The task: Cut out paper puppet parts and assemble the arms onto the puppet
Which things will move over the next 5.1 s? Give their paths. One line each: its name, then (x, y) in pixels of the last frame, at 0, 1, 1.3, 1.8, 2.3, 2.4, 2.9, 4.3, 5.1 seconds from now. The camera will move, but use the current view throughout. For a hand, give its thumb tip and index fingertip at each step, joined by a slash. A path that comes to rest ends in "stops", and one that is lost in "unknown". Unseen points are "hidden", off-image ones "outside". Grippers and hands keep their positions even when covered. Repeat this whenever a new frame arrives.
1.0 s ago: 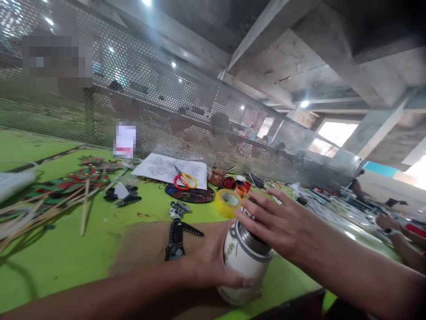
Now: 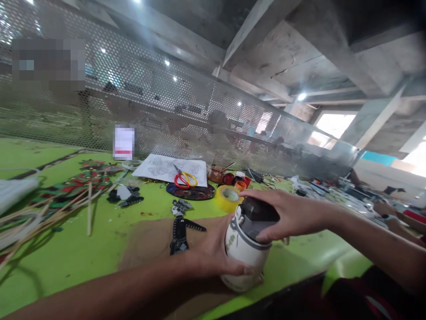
white thermos bottle: (245, 253) (244, 255) (246, 260) (244, 255) (244, 248) (245, 254) (247, 268) (238, 173) (241, 169)
dark thermos lid with straw and handle: (258, 216) (259, 212) (263, 213) (257, 213) (253, 215) (259, 220) (273, 226) (246, 158) (246, 159)
left hand: (254, 278)/(249, 220) (254, 278)/(252, 223) (256, 277)/(248, 213) (253, 274)/(248, 223) (253, 268)/(243, 219) (253, 272)/(244, 219) (270, 296)/(260, 222) unknown
right hand: (261, 240)/(239, 195) (256, 229)/(246, 208) (257, 205)/(262, 211) (251, 228)/(246, 196) (240, 212)/(251, 196) (265, 213)/(259, 192) (266, 287)/(251, 229) (243, 163)/(244, 162) (242, 183)/(241, 186)

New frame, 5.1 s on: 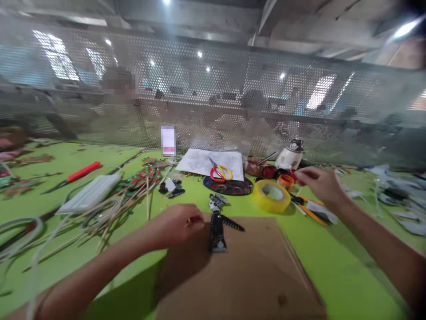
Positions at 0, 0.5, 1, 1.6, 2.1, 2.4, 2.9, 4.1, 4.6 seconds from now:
black paper puppet figure: (217, 224) (220, 224) (220, 224) (221, 221) (218, 223) (218, 223) (218, 226) (230, 238) (228, 238)
left hand: (202, 223)/(202, 226) (201, 213)/(201, 218) (204, 215)/(205, 218) (214, 215)/(217, 215) (217, 218)/(214, 223) (218, 218)/(216, 223) (216, 216)/(214, 220) (167, 185)/(170, 190) (168, 190)/(164, 185)
right hand: (288, 178)/(287, 180) (221, 224)/(227, 221) (226, 219)/(227, 220) (228, 214)/(230, 217) (226, 207)/(226, 218) (225, 211)/(224, 219) (225, 210)/(226, 220) (239, 229)/(243, 235) (233, 223)/(233, 230)

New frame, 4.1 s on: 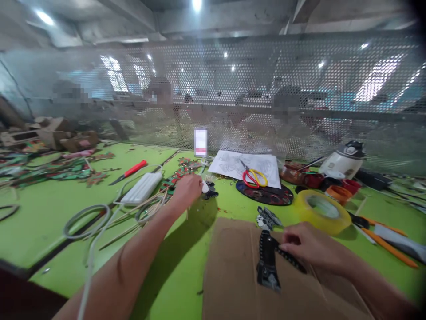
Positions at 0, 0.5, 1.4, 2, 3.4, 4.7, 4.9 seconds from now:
black paper puppet arm: hidden hidden hidden (207, 186) (233, 195) (262, 224) (260, 229)
black and white paper cutout pieces: (208, 189) (208, 189) (212, 192) (218, 198) stops
left hand: (203, 186)/(205, 190) (202, 190)/(198, 185) (203, 187)/(201, 188) (204, 191)/(198, 191) (230, 200)/(227, 200) (257, 215)/(255, 227) (258, 218)/(254, 228)
right hand: (283, 245)/(288, 253) (275, 236)/(275, 244) (275, 237)/(273, 243) (275, 237)/(274, 243) (277, 221)/(277, 230) (269, 238)/(277, 251) (272, 226)/(277, 244)

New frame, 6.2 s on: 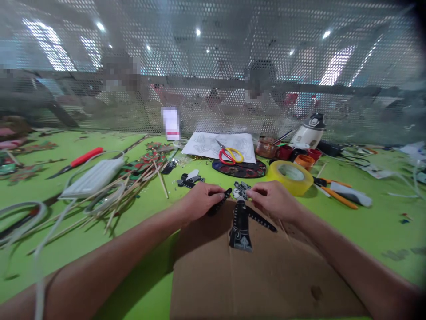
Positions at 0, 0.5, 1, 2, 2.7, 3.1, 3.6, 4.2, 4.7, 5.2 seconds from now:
black paper puppet arm: (220, 202) (220, 202) (228, 199) (218, 212) (218, 212) (220, 211) (216, 210) (219, 206) (223, 205) (215, 213)
left hand: (226, 197)/(230, 198) (228, 197)/(226, 205) (233, 199)/(227, 211) (232, 202)/(236, 210) (235, 202)/(236, 207) (233, 200)/(235, 205) (231, 199)/(230, 206) (227, 201)/(224, 201) (232, 205)/(228, 205) (238, 202)/(232, 205)
right hand: (247, 192)/(251, 203) (249, 188)/(250, 196) (248, 191)/(247, 179) (244, 198)/(242, 188) (241, 202)/(233, 192) (241, 202)/(230, 193) (244, 195)/(240, 188) (250, 185)/(251, 193) (244, 187)/(240, 184) (250, 179)/(249, 178)

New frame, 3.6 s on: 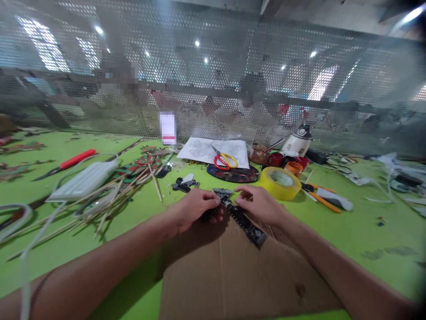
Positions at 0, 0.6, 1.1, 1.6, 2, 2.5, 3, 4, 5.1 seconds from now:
black paper puppet figure: (240, 217) (234, 221) (239, 218) (236, 216) (237, 217) (237, 218) (233, 217) (234, 218) (232, 221)
black paper puppet arm: (210, 213) (212, 210) (216, 209) (209, 216) (210, 220) (217, 220) (217, 221) (218, 222) (215, 224)
left hand: (224, 203)/(223, 210) (221, 205)/(218, 205) (225, 208)/(222, 209) (230, 206)/(225, 209) (234, 206)/(228, 211) (234, 210)/(228, 212) stops
right hand: (237, 199)/(234, 193) (243, 190)/(244, 197) (237, 191)/(234, 188) (243, 184)/(242, 183) (244, 185)/(244, 183) (244, 186)/(243, 184) (240, 187)/(240, 181) (235, 196)/(233, 186) (231, 204)/(228, 189)

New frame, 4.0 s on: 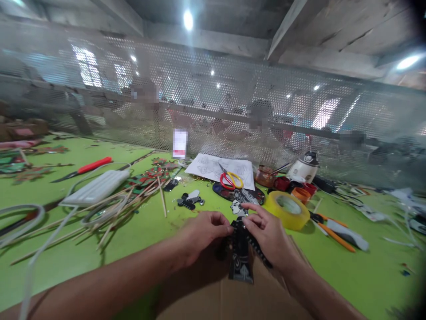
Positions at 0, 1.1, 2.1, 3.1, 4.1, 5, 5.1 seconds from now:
black paper puppet figure: (240, 244) (238, 246) (234, 252) (236, 249) (238, 248) (234, 257) (234, 257)
black paper puppet arm: (224, 246) (221, 248) (220, 256) hidden hidden (223, 263) (223, 262)
left hand: (238, 230)/(229, 231) (238, 233)/(230, 233) (231, 242)/(226, 238) (226, 251)/(230, 249) (227, 253)/(230, 249) (230, 240)/(232, 238) unknown
right hand: (243, 219)/(240, 207) (238, 228)/(235, 211) (264, 193)/(259, 193) (199, 187)/(200, 181) (194, 188)/(194, 182) (242, 241)/(240, 241) (245, 242)/(241, 243)

